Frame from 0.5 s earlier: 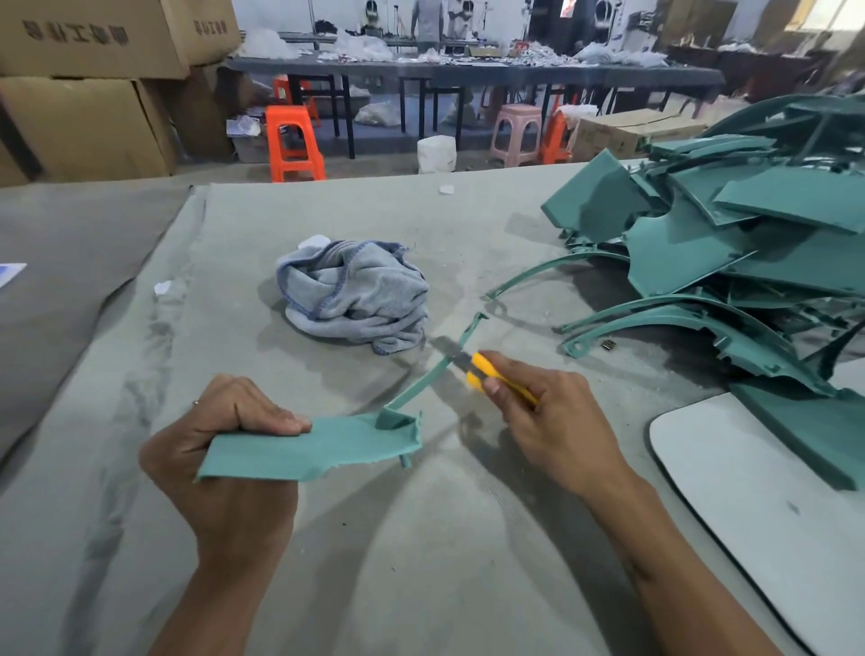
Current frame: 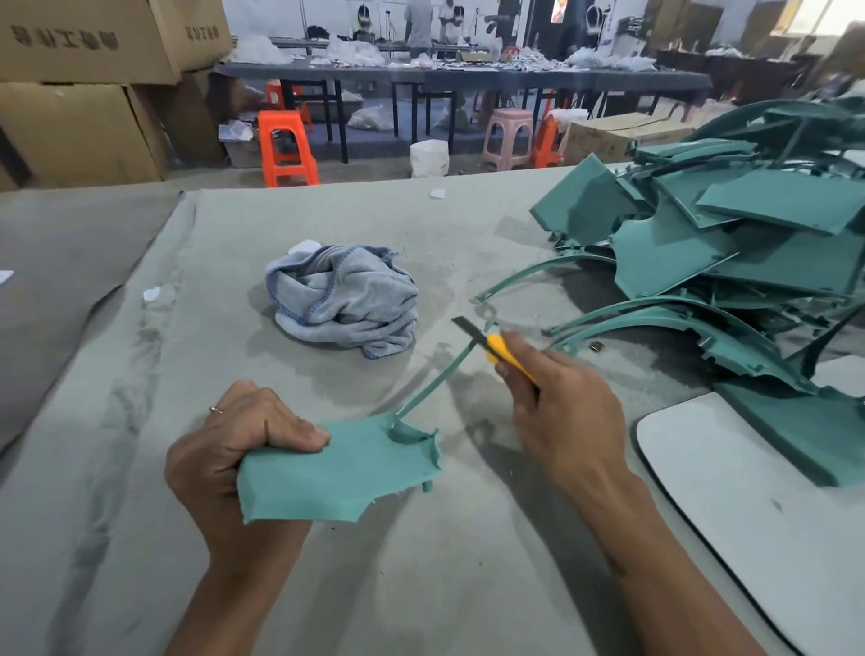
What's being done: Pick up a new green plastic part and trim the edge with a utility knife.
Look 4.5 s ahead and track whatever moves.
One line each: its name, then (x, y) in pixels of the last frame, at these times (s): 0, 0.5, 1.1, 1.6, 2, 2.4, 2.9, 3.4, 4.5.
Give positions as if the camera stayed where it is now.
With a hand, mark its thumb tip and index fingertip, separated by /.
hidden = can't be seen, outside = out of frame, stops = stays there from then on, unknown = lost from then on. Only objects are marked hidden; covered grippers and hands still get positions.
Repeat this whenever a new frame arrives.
green plastic part: hidden (454, 495) (500, 539) (431, 567) (438, 566) (449, 570) (406, 598) (383, 605) (371, 619)
yellow utility knife: (511, 358) (532, 350) (515, 367) (483, 352) (485, 369) (481, 367) (486, 366) (498, 369) (512, 371)
right hand: (501, 360)/(499, 326) (500, 340)/(495, 369) (474, 369)/(460, 363) (488, 343)/(471, 347) (476, 366)/(472, 354) (474, 367)/(476, 354) (484, 365)/(479, 352) (525, 354)/(495, 347) (539, 347)/(495, 376)

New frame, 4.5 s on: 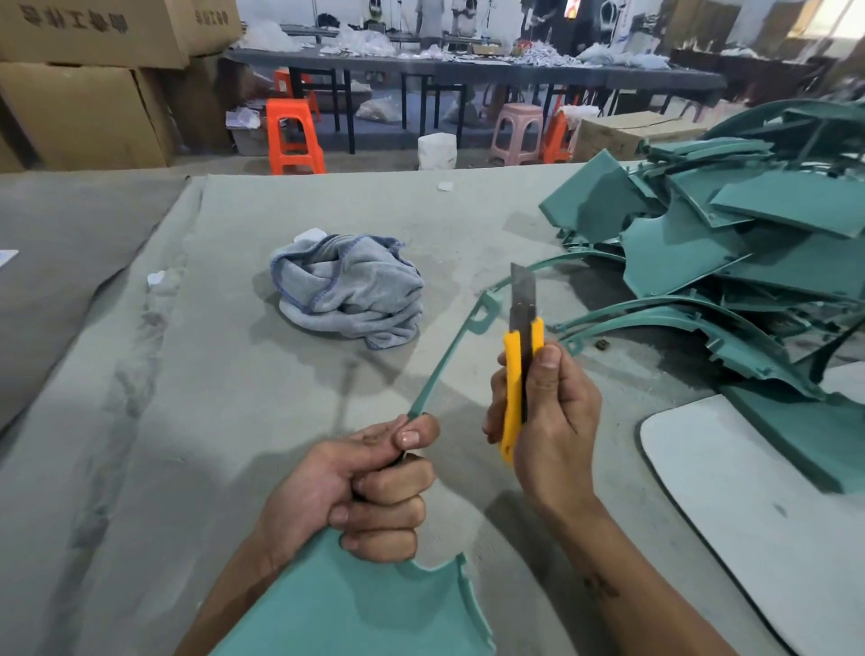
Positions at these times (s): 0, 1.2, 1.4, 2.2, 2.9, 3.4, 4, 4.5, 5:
green plastic part: (372, 609) (431, 368) (439, 359) (364, 330) (366, 341) (365, 339) (402, 355) (400, 352) (302, 338)
yellow utility knife: (520, 365) (520, 370) (528, 369) (461, 390) (449, 391) (457, 389) (459, 412) (462, 408) (475, 385)
left hand: (440, 444)/(426, 442) (392, 390)/(385, 360) (406, 403)/(407, 386) (399, 385)/(396, 405) (401, 391)/(404, 402) (401, 391)/(397, 398) (355, 425)/(366, 351) (342, 438)/(362, 337) (347, 379)/(349, 368)
right hand: (549, 341)/(502, 370) (467, 365)/(484, 334) (488, 354)/(499, 348) (460, 366)/(464, 316) (445, 376)/(451, 319) (456, 369)/(467, 313) (452, 373)/(428, 347) (451, 370)/(429, 345) (470, 360)/(473, 316)

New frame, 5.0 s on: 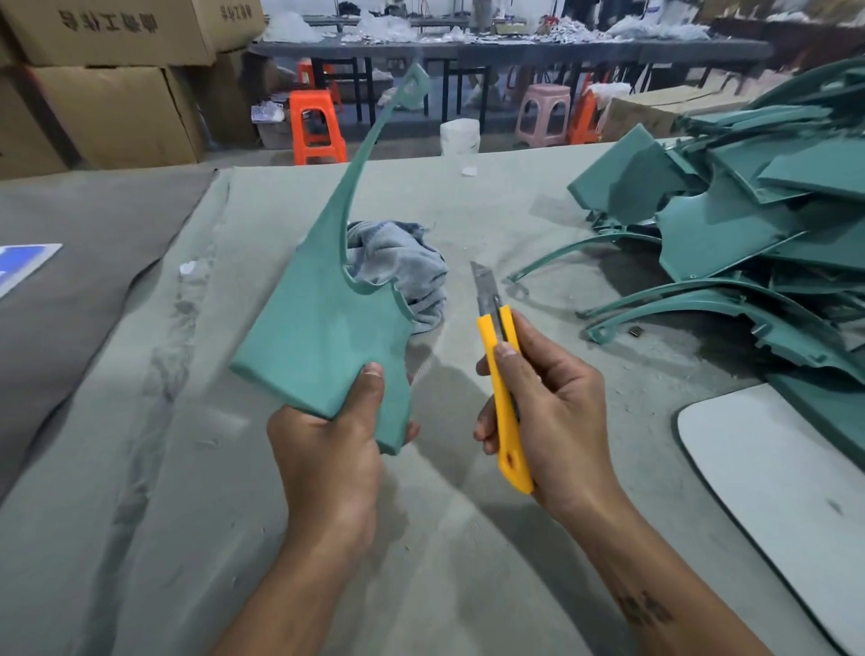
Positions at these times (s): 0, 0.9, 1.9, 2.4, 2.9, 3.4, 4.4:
green plastic part: (327, 325) (361, 329) (346, 349) (379, 354) (380, 353) (384, 363) (442, 366)
yellow utility knife: (503, 372) (463, 398) (491, 386) (481, 365) (463, 389) (476, 361) (544, 376)
left hand: (372, 365)/(374, 354) (409, 375)/(420, 384) (340, 369)/(335, 375) (353, 380)/(349, 408) (368, 376)/(343, 404) (366, 378)/(348, 413) (431, 383)/(438, 396)
right hand: (497, 347)/(500, 302) (454, 366)/(449, 328) (492, 382)/(470, 340) (479, 372)/(468, 327) (471, 386)/(456, 341) (479, 365)/(476, 315) (499, 358)/(503, 335)

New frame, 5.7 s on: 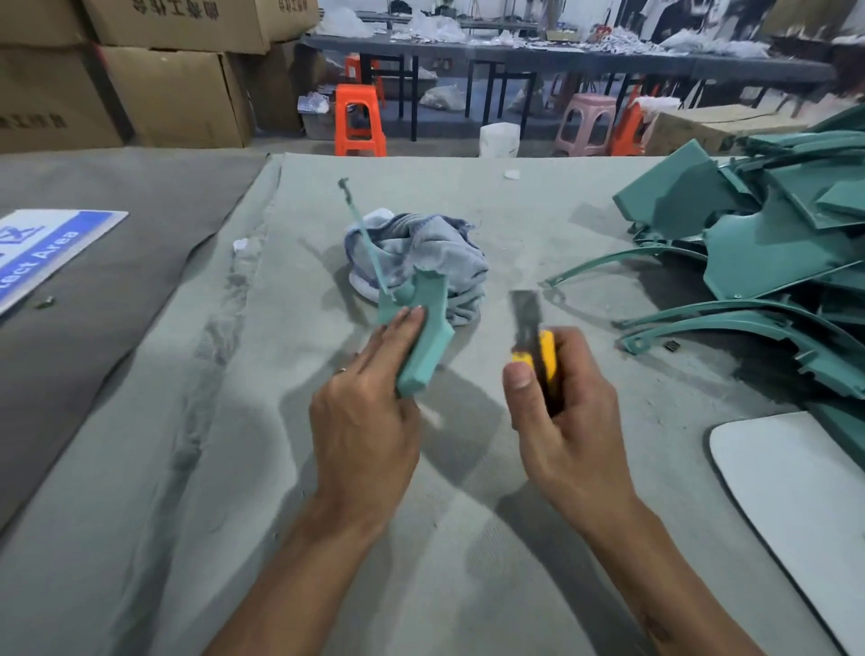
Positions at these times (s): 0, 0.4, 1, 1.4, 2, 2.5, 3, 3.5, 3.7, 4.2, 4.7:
green plastic part: (422, 325) (424, 319) (430, 323) (432, 322) (440, 359) (439, 484) (470, 353) (491, 304) (485, 285) (497, 334) (498, 334)
yellow utility knife: (537, 363) (463, 392) (487, 379) (498, 369) (620, 350) (542, 407) (566, 377) (580, 371) (583, 348) (542, 357) (558, 354)
left hand: (385, 385)/(411, 304) (403, 372)/(413, 315) (409, 369)/(417, 316) (413, 364)/(418, 316) (421, 335)/(410, 319) (444, 429)/(457, 422) (475, 373)/(505, 346) (455, 384)/(499, 278) (430, 381)/(466, 267) (493, 371)/(483, 310) (479, 367)/(470, 320)
right hand: (516, 348)/(521, 372) (464, 385)/(459, 400) (491, 373)/(481, 389) (499, 359)/(489, 376) (596, 322)/(586, 341) (493, 403)/(474, 416) (528, 343)/(520, 353) (539, 328)/(525, 337) (553, 327)/(539, 334) (527, 347)/(508, 363) (548, 337)/(528, 357)

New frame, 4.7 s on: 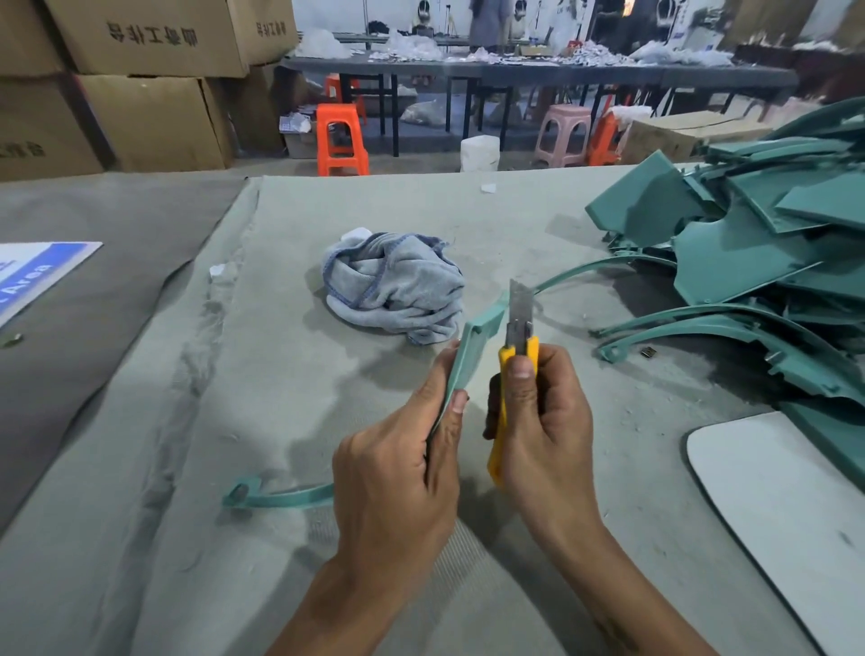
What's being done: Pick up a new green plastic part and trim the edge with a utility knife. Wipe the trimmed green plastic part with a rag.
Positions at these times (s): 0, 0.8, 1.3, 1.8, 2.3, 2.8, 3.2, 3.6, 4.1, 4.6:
green plastic part: (468, 354) (470, 366) (475, 361) (446, 403) (444, 387) (453, 363) (373, 362) (347, 366) (370, 375) (376, 368)
yellow utility knife: (514, 379) (558, 376) (573, 371) (547, 381) (534, 380) (515, 379) stops
gray-blue rag: (395, 284) (395, 284) (395, 284) (395, 284) (395, 284) (395, 284) (395, 284) (395, 284) (397, 281) (408, 259)
left hand: (449, 388)/(441, 340) (425, 381)/(434, 392) (434, 393)/(442, 387) (402, 402)/(446, 402) (415, 391)/(428, 391) (421, 399)/(414, 351) (358, 384)/(356, 359) (334, 389)/(332, 364) (350, 394)/(350, 358) (342, 370)/(355, 342)
right hand: (517, 354)/(501, 375) (564, 336)/(543, 357) (570, 335)/(553, 354) (563, 365)/(559, 368) (481, 400)/(473, 374) (501, 368)/(508, 332) (496, 363)/(501, 326) (384, 307)/(351, 218) (384, 270)/(366, 251) (416, 273)/(399, 185)

